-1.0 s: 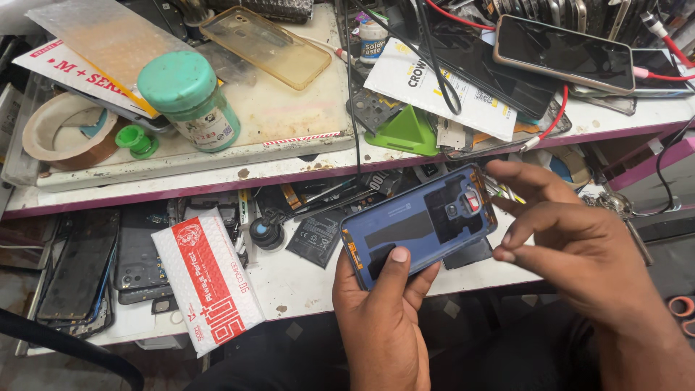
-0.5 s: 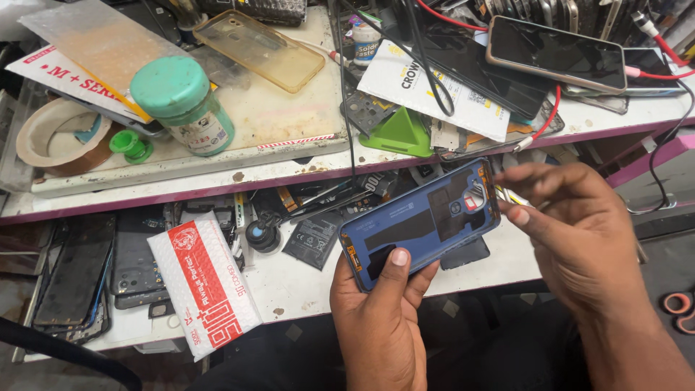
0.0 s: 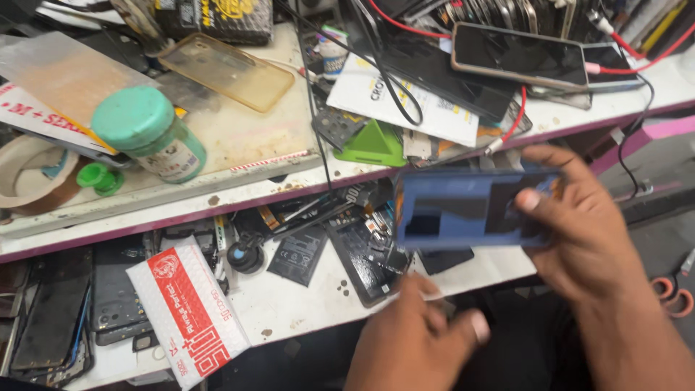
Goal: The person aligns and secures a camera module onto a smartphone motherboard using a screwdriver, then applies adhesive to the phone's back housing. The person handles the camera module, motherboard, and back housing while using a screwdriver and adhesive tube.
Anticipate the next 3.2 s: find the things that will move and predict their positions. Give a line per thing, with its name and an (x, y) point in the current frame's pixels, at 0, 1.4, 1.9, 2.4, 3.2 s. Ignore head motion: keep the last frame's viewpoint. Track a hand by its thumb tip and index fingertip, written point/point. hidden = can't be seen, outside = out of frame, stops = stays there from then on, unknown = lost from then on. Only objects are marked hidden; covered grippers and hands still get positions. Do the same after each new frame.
blue phone back housing: (478, 207) (531, 234) (494, 250) (460, 256) (458, 249)
left hand: (474, 331)/(431, 301) (382, 268)/(400, 263) (395, 266)/(404, 264) (398, 268)/(402, 265) (391, 271)/(398, 253)
right hand: (525, 195)/(526, 152) (576, 168)/(508, 177) (489, 217)/(468, 171) (425, 265)/(423, 187) (424, 263)/(426, 191)

